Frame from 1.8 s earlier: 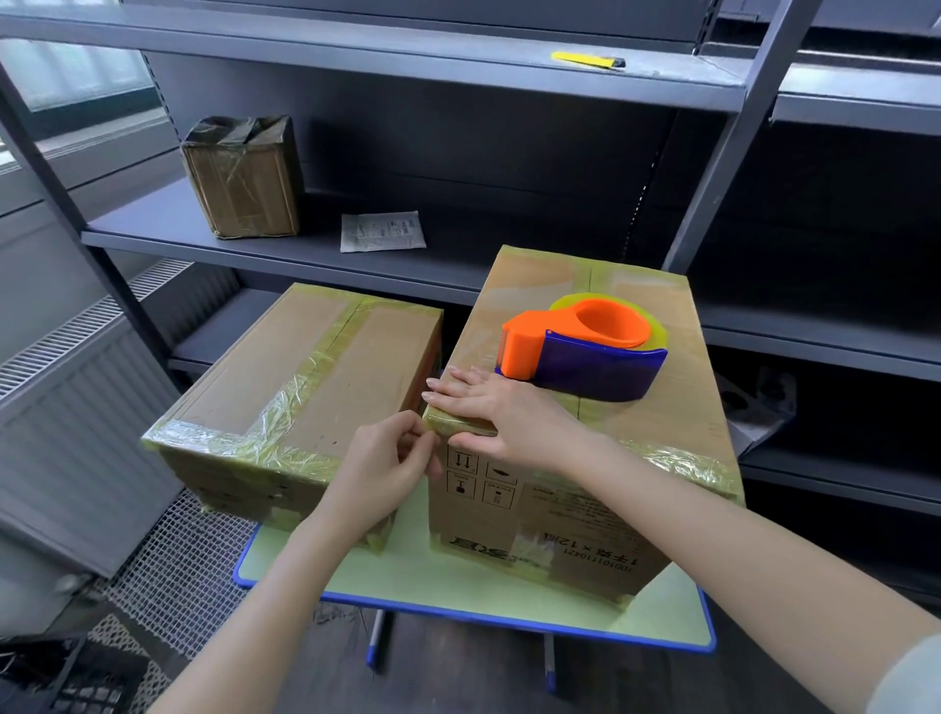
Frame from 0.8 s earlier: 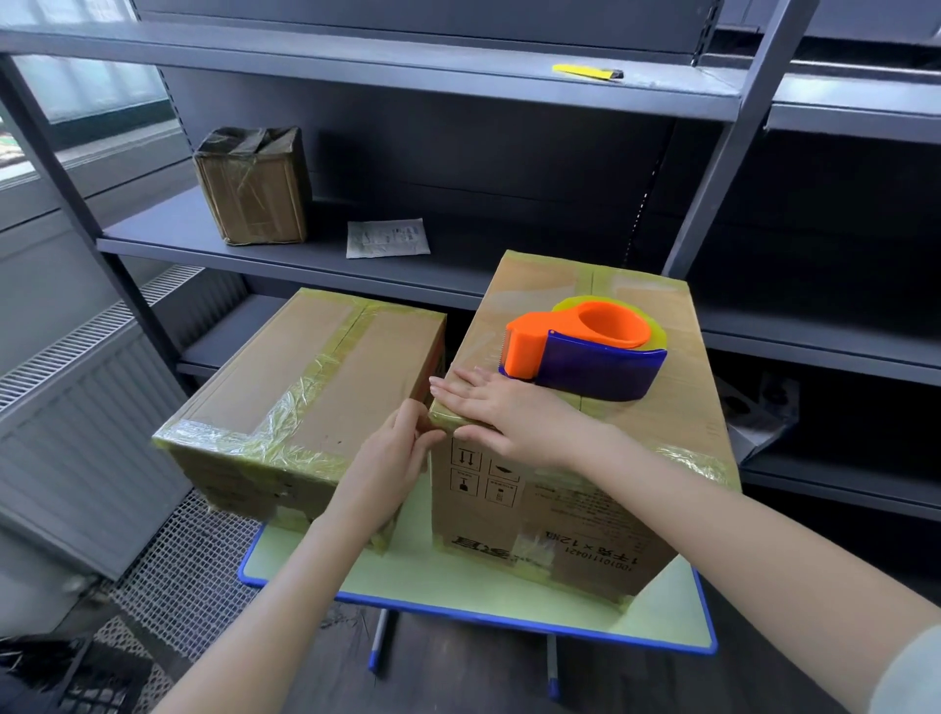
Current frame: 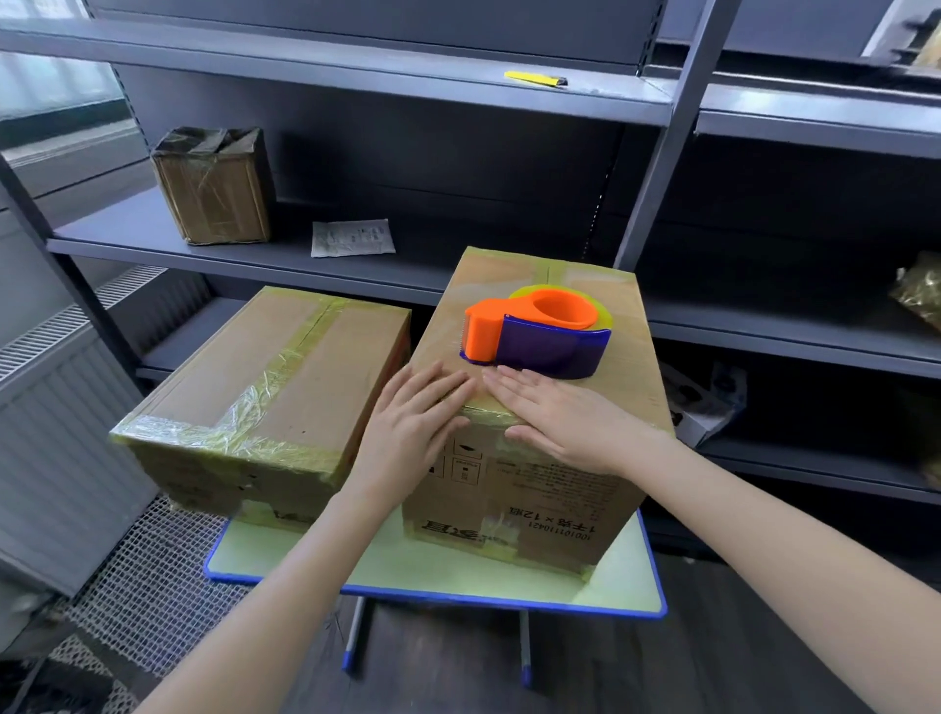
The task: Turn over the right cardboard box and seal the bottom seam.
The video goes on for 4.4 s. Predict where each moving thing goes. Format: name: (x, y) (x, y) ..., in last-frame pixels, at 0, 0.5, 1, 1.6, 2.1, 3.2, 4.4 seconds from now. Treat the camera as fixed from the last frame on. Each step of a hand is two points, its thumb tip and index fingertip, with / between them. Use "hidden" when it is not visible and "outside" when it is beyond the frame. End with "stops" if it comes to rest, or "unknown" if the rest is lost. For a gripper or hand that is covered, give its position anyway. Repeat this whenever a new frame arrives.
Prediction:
left hand: (466, 412)/(468, 379) (487, 415)/(484, 382) (589, 433)/(586, 402) (664, 444)/(663, 420) (674, 468)/(661, 419) (656, 451)/(658, 420) (468, 379)/(456, 355)
right hand: (501, 426)/(482, 366) (518, 425)/(499, 369) (603, 439)/(587, 383) (677, 449)/(649, 400) (668, 456)/(649, 410) (653, 465)/(642, 392) (554, 429)/(542, 409)

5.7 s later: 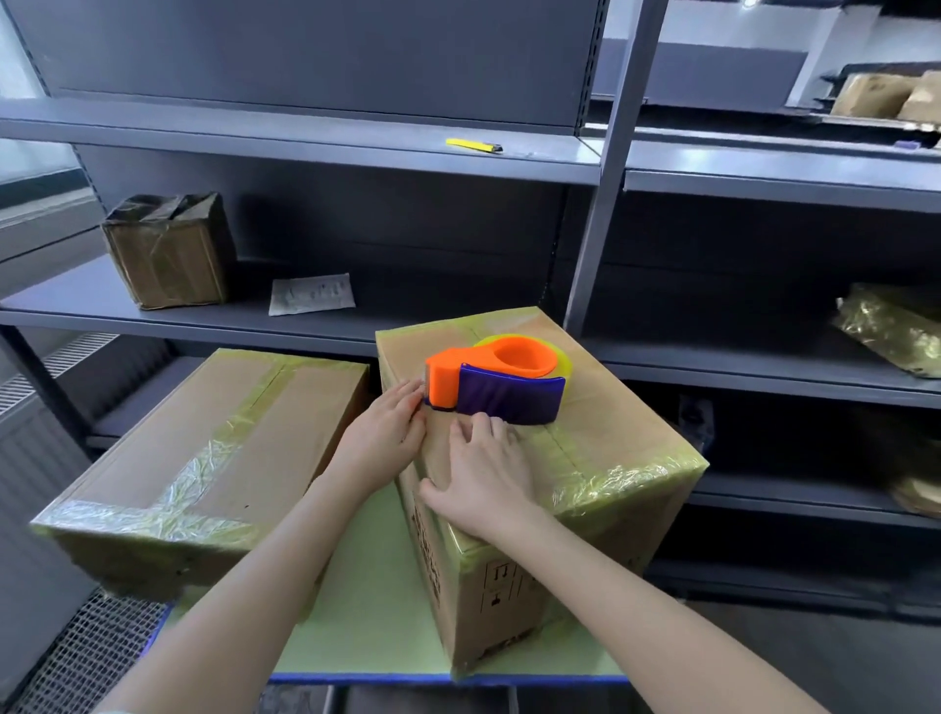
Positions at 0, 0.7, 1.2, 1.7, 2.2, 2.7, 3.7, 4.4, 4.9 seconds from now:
tall printed cardboard box: (526, 471) (533, 493) (533, 481) (549, 481) (545, 481) (513, 474) (526, 475) (532, 482) (532, 482)
orange and blue tape dispenser: (498, 380) (498, 380) (498, 380) (498, 380) (498, 380) (498, 380) (498, 380) (498, 380) (515, 389)
left hand: (423, 406)/(424, 378) (486, 457)/(472, 463) (438, 397)/(438, 376) (463, 474)/(454, 467) (438, 399)/(446, 376) (429, 407)/(429, 375) (574, 511)/(487, 464) (503, 439)/(505, 437) (484, 401)/(485, 411)
right hand: (420, 472)/(457, 414) (567, 512)/(551, 446) (518, 495)/(539, 480) (622, 437)/(613, 425) (537, 469)/(550, 435) (542, 468)/(537, 432) (562, 451)/(543, 412) (572, 430)/(550, 368) (540, 381)/(518, 355)

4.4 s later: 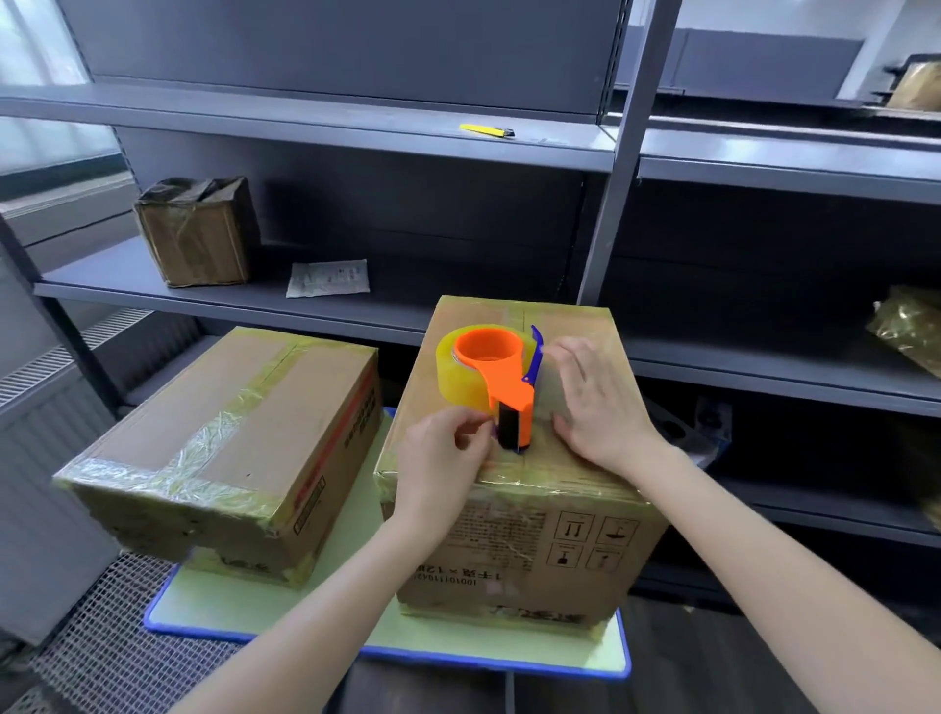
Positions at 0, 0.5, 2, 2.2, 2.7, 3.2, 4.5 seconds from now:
orange and blue tape dispenser: (491, 378) (503, 370) (479, 427) (541, 433) (546, 447) (541, 451) (492, 445)
left hand: (488, 420)/(491, 419) (469, 381)/(469, 391) (364, 378)/(360, 400) (332, 415)/(324, 432) (350, 442)/(341, 468) (375, 473)/(358, 506) (413, 479)/(409, 440)
right hand: (563, 417)/(544, 354) (530, 365)/(511, 339) (496, 424)/(413, 333) (536, 433)/(451, 359) (542, 454)/(455, 383) (531, 446)/(446, 391) (455, 444)/(386, 383)

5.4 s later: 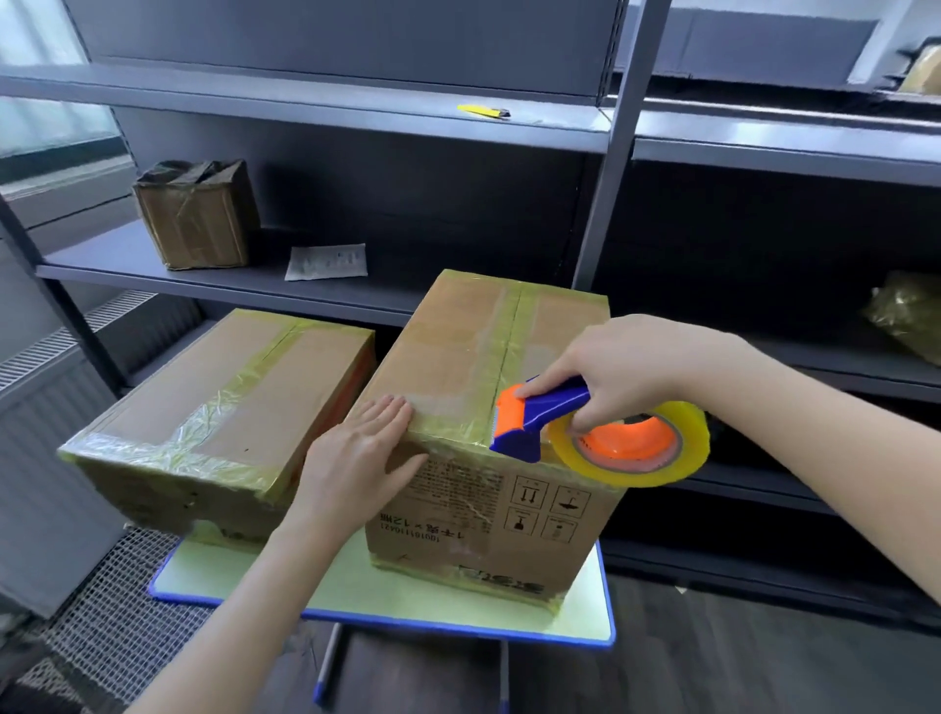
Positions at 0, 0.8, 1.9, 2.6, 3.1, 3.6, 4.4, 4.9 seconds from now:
tall printed cardboard box: (497, 436) (470, 428) (473, 423) (470, 419) (464, 416) (452, 418) (463, 429) (483, 428)
orange and blue tape dispenser: (600, 430) (564, 429) (653, 478) (671, 519) (661, 547) (674, 490) (486, 349) (491, 359)
left hand: (422, 459)/(403, 408) (472, 457)/(459, 414) (541, 475)/(521, 434) (531, 476)/(513, 431) (577, 463)/(532, 428) (550, 493)/(539, 439) (343, 392)/(328, 388) (319, 402)/(331, 431)
right hand: (551, 419)/(496, 388) (546, 415)/(467, 375) (645, 461)/(571, 406) (671, 501)/(597, 458) (647, 532)/(586, 484) (660, 465)/(629, 397) (477, 356)/(452, 312) (438, 383)/(409, 343)

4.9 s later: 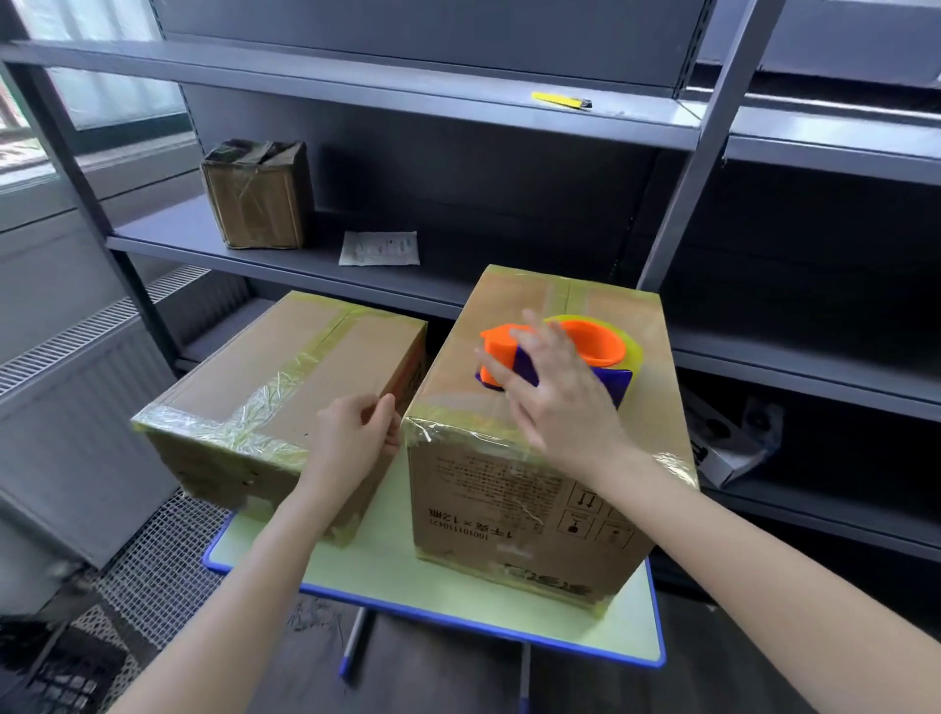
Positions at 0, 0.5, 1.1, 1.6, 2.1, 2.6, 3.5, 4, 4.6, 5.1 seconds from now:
left hand: (388, 397)/(399, 427) (420, 420)/(418, 440) (395, 427)/(390, 445) (403, 434)/(394, 432) (459, 431)/(462, 398) (521, 445)/(522, 414) (636, 472)/(632, 441) (694, 483)/(685, 454) (691, 484)/(695, 461) (704, 494)/(691, 461)
right hand: (512, 388)/(485, 344) (425, 413)/(410, 377) (419, 428)/(401, 384) (413, 436)/(401, 380) (473, 440)/(459, 387) (535, 450)/(519, 400) (660, 459)/(635, 424) (702, 479)/(671, 434) (693, 496)/(673, 434) (683, 482)/(670, 430)

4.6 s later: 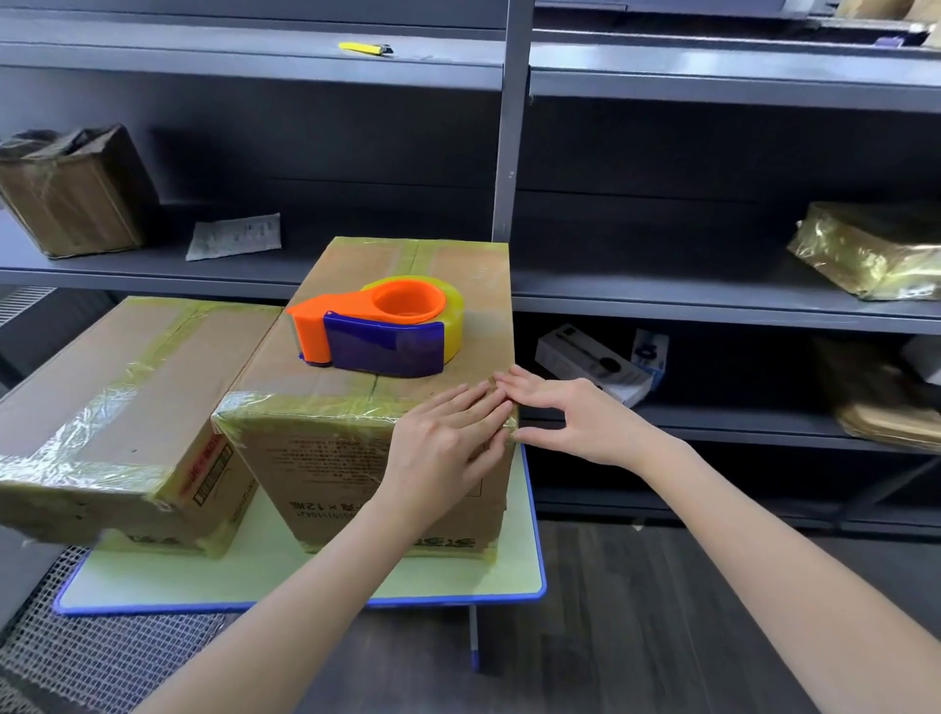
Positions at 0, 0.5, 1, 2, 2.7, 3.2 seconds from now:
left hand: (502, 424)/(509, 401) (513, 431)/(506, 402) (469, 436)/(501, 401) (251, 404)/(270, 359) (267, 409)/(269, 374) (266, 403)/(271, 367)
right hand: (509, 435)/(492, 379) (497, 424)/(488, 376) (492, 429)/(486, 379) (400, 417)/(391, 368) (387, 404)/(380, 377) (382, 402)/(384, 370)

